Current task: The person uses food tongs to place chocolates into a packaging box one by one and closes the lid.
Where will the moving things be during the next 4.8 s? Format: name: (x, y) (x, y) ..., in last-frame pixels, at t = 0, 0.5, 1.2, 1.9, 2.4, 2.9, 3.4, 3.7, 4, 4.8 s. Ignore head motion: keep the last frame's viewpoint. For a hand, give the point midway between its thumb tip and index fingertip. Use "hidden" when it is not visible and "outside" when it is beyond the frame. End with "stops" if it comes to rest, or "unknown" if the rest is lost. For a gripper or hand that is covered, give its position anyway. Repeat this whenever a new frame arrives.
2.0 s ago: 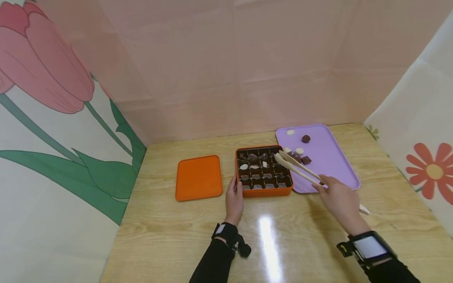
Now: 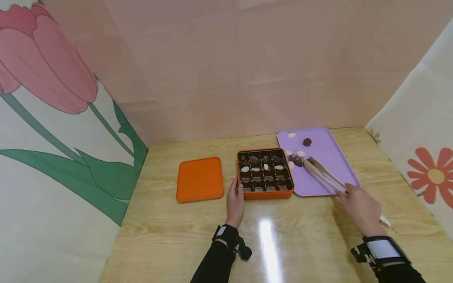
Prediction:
cream food tongs: (336, 185) (335, 183) (300, 185) (275, 187) (274, 187) (288, 182) (326, 178) (330, 179) (329, 179) (331, 183)
square dark chocolate: (309, 162) (306, 159) (267, 164) (244, 174) (244, 174) (246, 180) stops
right hand: (351, 192) (351, 188) (318, 190) (292, 191) (291, 191) (306, 187) (340, 181) (345, 183) (342, 183) (347, 186)

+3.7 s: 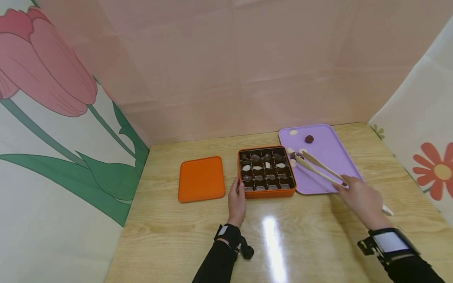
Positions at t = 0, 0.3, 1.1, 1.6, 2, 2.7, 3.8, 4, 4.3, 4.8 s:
cream food tongs: (333, 177) (332, 177) (334, 181) (307, 185) (289, 186) (286, 185) (323, 164) (324, 168) stops
oval dark chocolate: (301, 158) (301, 158) (301, 157) (271, 166) (257, 172) (256, 172) (259, 177) stops
right hand: (348, 181) (345, 181) (350, 184) (325, 189) (308, 191) (305, 189) (337, 167) (337, 170) (336, 173) (338, 175)

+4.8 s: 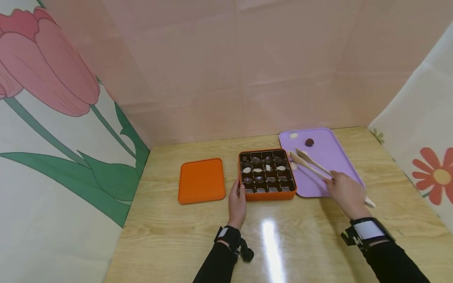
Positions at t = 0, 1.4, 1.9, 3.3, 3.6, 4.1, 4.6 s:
cream food tongs: (324, 174) (298, 189) (299, 188) (334, 155) (332, 156) (335, 159) (333, 174)
dark chocolate: (296, 155) (266, 171) (266, 170) (271, 178) stops
round dark chocolate: (309, 142) (309, 142) (309, 142) (309, 142) (309, 141) (309, 142) (301, 152)
right hand: (338, 178) (316, 193) (315, 192) (347, 161) (346, 162) (347, 165) (347, 176)

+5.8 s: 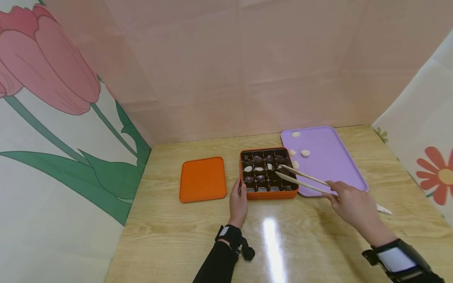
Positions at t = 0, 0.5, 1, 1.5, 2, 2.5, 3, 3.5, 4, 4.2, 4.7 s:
cream food tongs: (320, 186) (316, 185) (316, 184) (336, 170) (334, 167) (335, 170) (302, 188) (279, 194) stops
round white chocolate: (305, 153) (305, 153) (305, 153) (305, 153) (305, 153) (303, 151) (267, 173) (247, 183) (248, 183) (248, 183) (251, 190)
right hand: (336, 189) (333, 189) (334, 188) (350, 174) (349, 173) (348, 174) (318, 192) (297, 197) stops

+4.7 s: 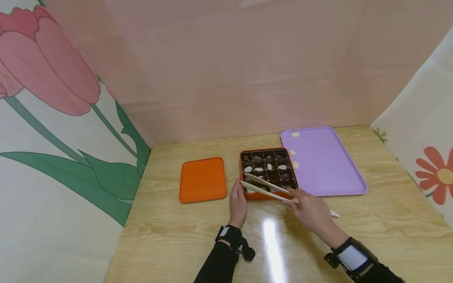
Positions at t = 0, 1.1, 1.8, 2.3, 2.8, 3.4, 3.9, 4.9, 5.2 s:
cream food tongs: (279, 193) (327, 182) (333, 182) (310, 194) (293, 196) (293, 195) (307, 177) (315, 146) (315, 146)
white chocolate: (296, 165) (296, 165) (300, 160) (273, 176) (258, 182) (262, 189) stops
right hand: (297, 196) (342, 186) (349, 185) (326, 198) (310, 199) (311, 199) (322, 181) (331, 153) (331, 154)

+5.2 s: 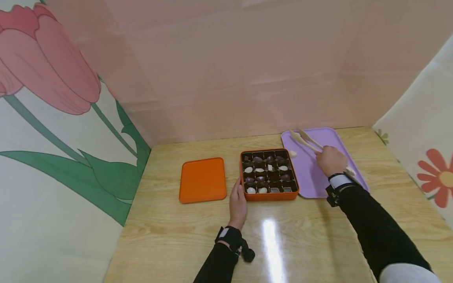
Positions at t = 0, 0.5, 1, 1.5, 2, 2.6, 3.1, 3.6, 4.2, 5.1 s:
cream food tongs: (316, 147) (328, 160) (337, 182) (326, 194) (316, 197) (312, 196) (312, 196) (323, 178) (328, 165) (333, 175)
white chocolate: (297, 134) (301, 141) (305, 160) (287, 174) (274, 182) (272, 183) (276, 190) stops
right hand: (332, 155) (342, 165) (353, 186) (344, 199) (333, 200) (330, 199) (330, 200) (338, 182) (341, 170) (347, 178)

